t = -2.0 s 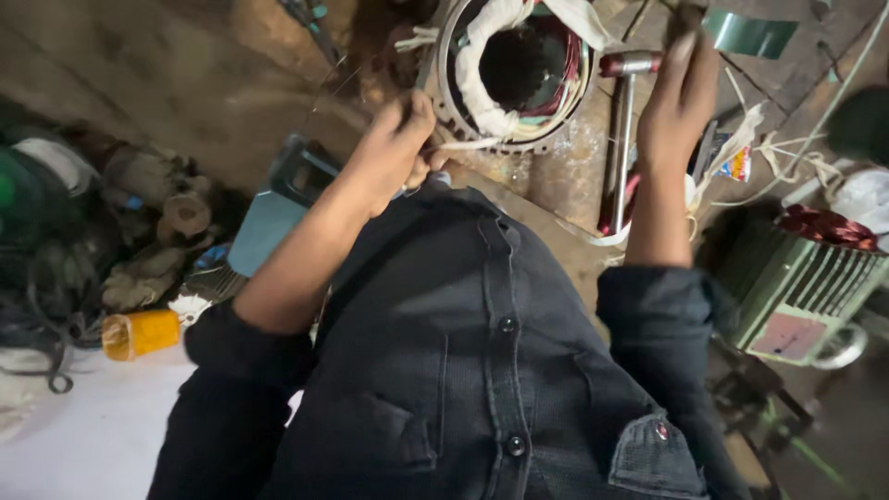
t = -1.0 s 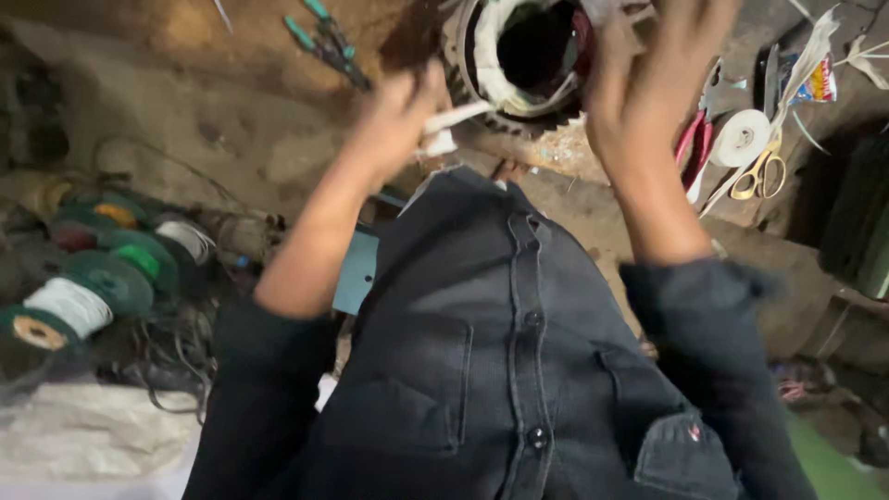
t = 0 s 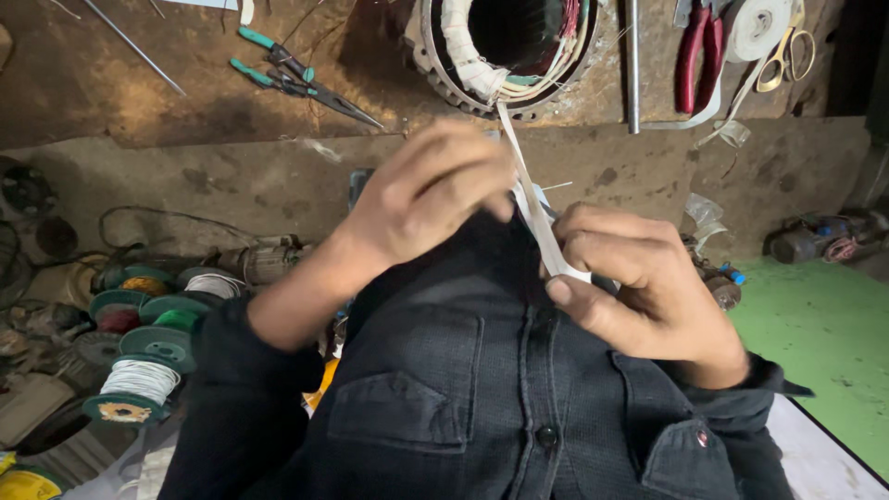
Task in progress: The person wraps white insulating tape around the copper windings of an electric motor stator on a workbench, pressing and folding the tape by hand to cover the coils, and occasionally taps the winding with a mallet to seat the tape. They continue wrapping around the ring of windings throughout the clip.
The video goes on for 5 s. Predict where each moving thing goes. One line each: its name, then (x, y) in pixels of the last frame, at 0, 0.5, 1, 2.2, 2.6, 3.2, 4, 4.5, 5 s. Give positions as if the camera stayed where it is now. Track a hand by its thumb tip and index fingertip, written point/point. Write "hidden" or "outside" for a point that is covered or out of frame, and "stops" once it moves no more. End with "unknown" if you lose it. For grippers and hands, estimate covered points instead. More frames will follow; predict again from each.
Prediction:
white cloth tape strip: (539, 222) (535, 205) (586, 143) (740, 43) (557, 201) (516, 109) (504, 97) (508, 110) (500, 97)
left hand: (516, 209)/(528, 180) (509, 191)/(532, 169) (501, 116)/(514, 87) (499, 60)/(513, 41) (511, 81)/(522, 61) (483, 81)/(508, 73) (489, 98)/(494, 75) (502, 121)/(504, 97) (498, 88)/(497, 72)
right hand: (554, 295)/(574, 284) (515, 160)/(526, 139) (552, 102)/(577, 93) outside/(846, 381) (668, 278)/(658, 264) outside (581, 3)/outside (574, 58)/(546, 25) (507, 34)/(506, 25)

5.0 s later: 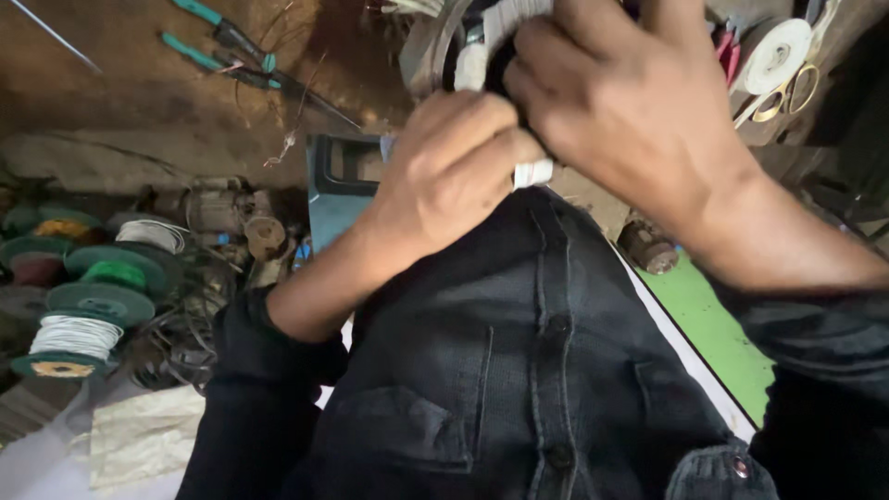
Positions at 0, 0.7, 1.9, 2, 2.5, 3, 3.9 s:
white cloth tape strip: (532, 174) (561, 140) (709, 351) (710, 317) (672, 340) (561, 294) (504, 141)
red-headed mallet with metal handle: (660, 51) (660, 51) (660, 51) (660, 51) (660, 51) (660, 51) (753, 12)
left hand: (528, 157)/(533, 150) (548, 125)/(543, 107) (587, 100)/(557, 92) (599, 70)/(584, 56) (519, 145)/(538, 85) (528, 148)/(552, 112) (456, 116)/(481, 156)
right hand: (547, 98)/(548, 87) (578, 179)/(601, 159) (763, 444)/(776, 423) (781, 378)/(806, 348) (654, 394)/(624, 348) (535, 435)/(562, 408) (706, 54)/outside

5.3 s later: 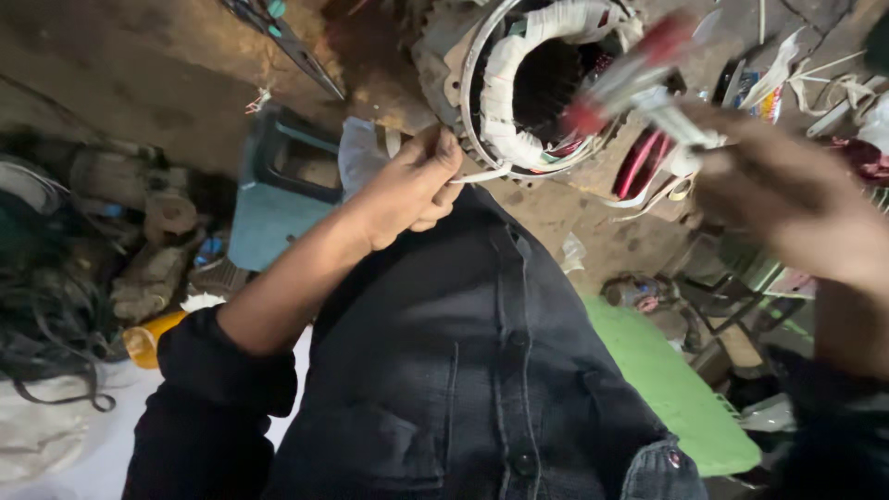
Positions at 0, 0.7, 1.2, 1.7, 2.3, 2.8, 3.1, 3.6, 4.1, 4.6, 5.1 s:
white cloth tape strip: (479, 175) (467, 155) (466, 132) (474, 156) (470, 156) (463, 152) (470, 139) (474, 144) (546, 203) (544, 259) (549, 245)
red-headed mallet with metal handle: (667, 114) (679, 85) (583, 112) stops
left hand: (454, 140)/(466, 157) (440, 119)/(446, 160) (439, 103)/(443, 140) (463, 112)/(474, 136) (470, 107)/(473, 135) (453, 124)/(455, 150) (456, 131)/(453, 150) (456, 140)/(456, 156) (544, 266)/(560, 248) (513, 252)/(533, 240) (530, 285)/(551, 281)
right hand: (672, 178)/(649, 126) (684, 113)/(710, 77) (569, 154)/(638, 101) (592, 164)/(613, 157) (621, 170)/(628, 147) (579, 151)/(585, 131) (642, 106)/(658, 77) (503, 175)/(509, 148) (566, 183)/(546, 184) (544, 295)/(531, 284) (535, 220)/(541, 206)

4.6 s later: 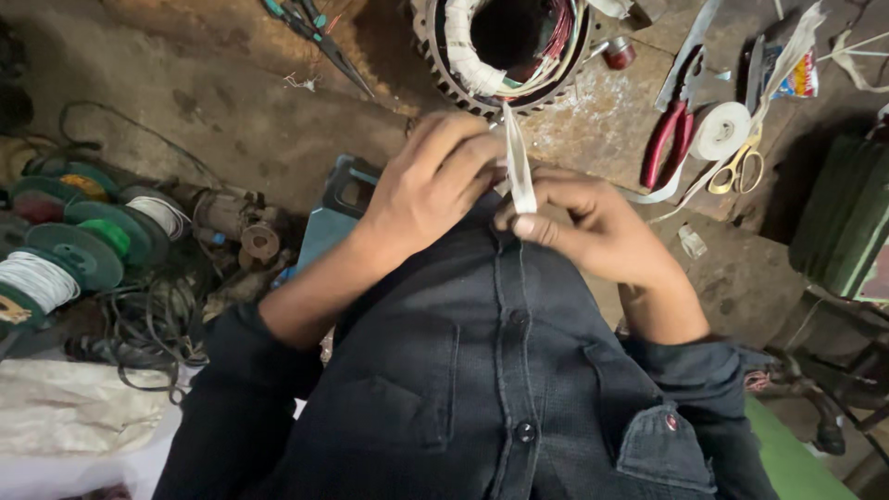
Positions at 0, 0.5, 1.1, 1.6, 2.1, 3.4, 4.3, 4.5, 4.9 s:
white cloth tape strip: (521, 181) (528, 169) (514, 177) (542, 88) (696, 117) (573, 134) (584, 119) (555, 112) (656, 132)
left hand: (489, 173)/(499, 148) (506, 206)/(524, 194) (473, 143)/(486, 117) (492, 90)/(501, 46) (502, 99)/(511, 84) (483, 89)/(494, 69) (494, 89)/(514, 74) (495, 83)/(510, 74) (497, 106)/(516, 86)
right hand: (527, 224)/(518, 219) (522, 158)/(520, 134) (510, 152)/(523, 137) (561, 93)/(569, 81) (807, 288)/(780, 273) (635, 100)/(640, 93) (617, 105)/(595, 103) (627, 97)/(616, 82) (551, 82)/(538, 36)

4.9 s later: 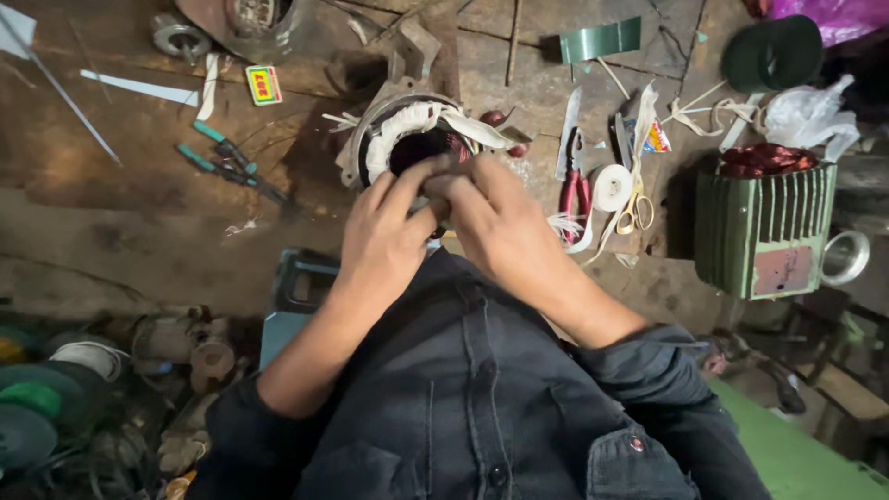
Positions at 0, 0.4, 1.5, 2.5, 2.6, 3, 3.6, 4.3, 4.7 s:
white cloth tape strip: (558, 225) (484, 204) (462, 227) (459, 218) (464, 201) (458, 204) (599, 285) (567, 236) (501, 242)
left hand: (429, 224)/(441, 208) (431, 221)/(443, 203) (440, 226)/(442, 229) (439, 205)/(443, 186) (431, 193)/(441, 179) (442, 197)/(437, 185) (459, 190)/(440, 192) (452, 209)/(437, 186) (453, 197)/(440, 186)
right hand: (469, 204)/(450, 177) (509, 221)/(503, 202) (492, 180)/(464, 165) (469, 228)/(492, 201) (459, 244)/(492, 227) (481, 245)/(493, 242) (682, 328)/(694, 312) (603, 265)/(586, 272) (547, 297)/(542, 281)

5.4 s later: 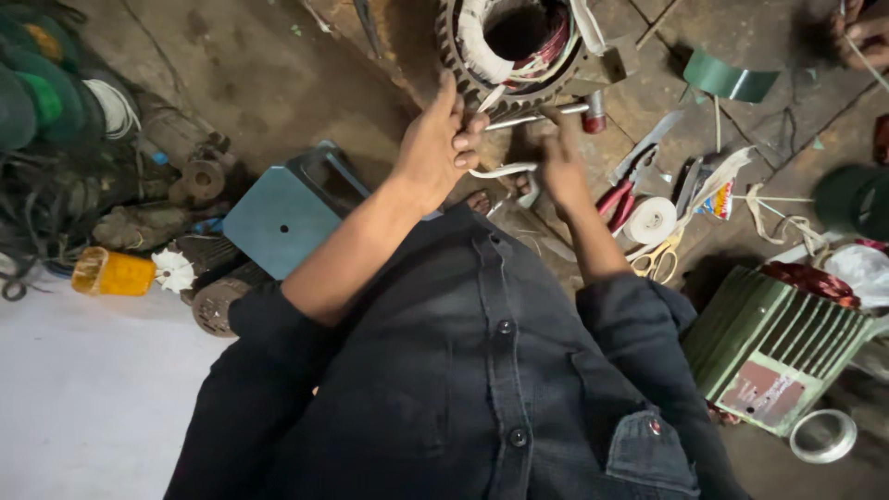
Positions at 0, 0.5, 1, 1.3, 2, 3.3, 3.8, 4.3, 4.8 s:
white cloth tape strip: (493, 171) (524, 209) (525, 204) (507, 196) (474, 159) (459, 151) (483, 164) (462, 156) (451, 169)
red-headed mallet with metal handle: (545, 115) (634, 137) (617, 139) (673, 21) (659, 41) (648, 139) stops
left hand: (444, 74)/(460, 111) (455, 70)/(477, 107) (469, 86)/(485, 117) (467, 91)/(482, 126) (460, 94)/(478, 129) (469, 50)/(454, 62) (456, 149)/(460, 136) (440, 134)/(455, 114) (418, 140)/(443, 131)
right hand: (545, 115)/(539, 103) (617, 161)/(655, 117) (625, 194)/(605, 139) (668, 121)/(648, 102) (643, 114)/(634, 56) (593, 140)/(603, 118) (538, 124)/(507, 131) (442, 189)/(455, 173) (461, 161)/(475, 153)

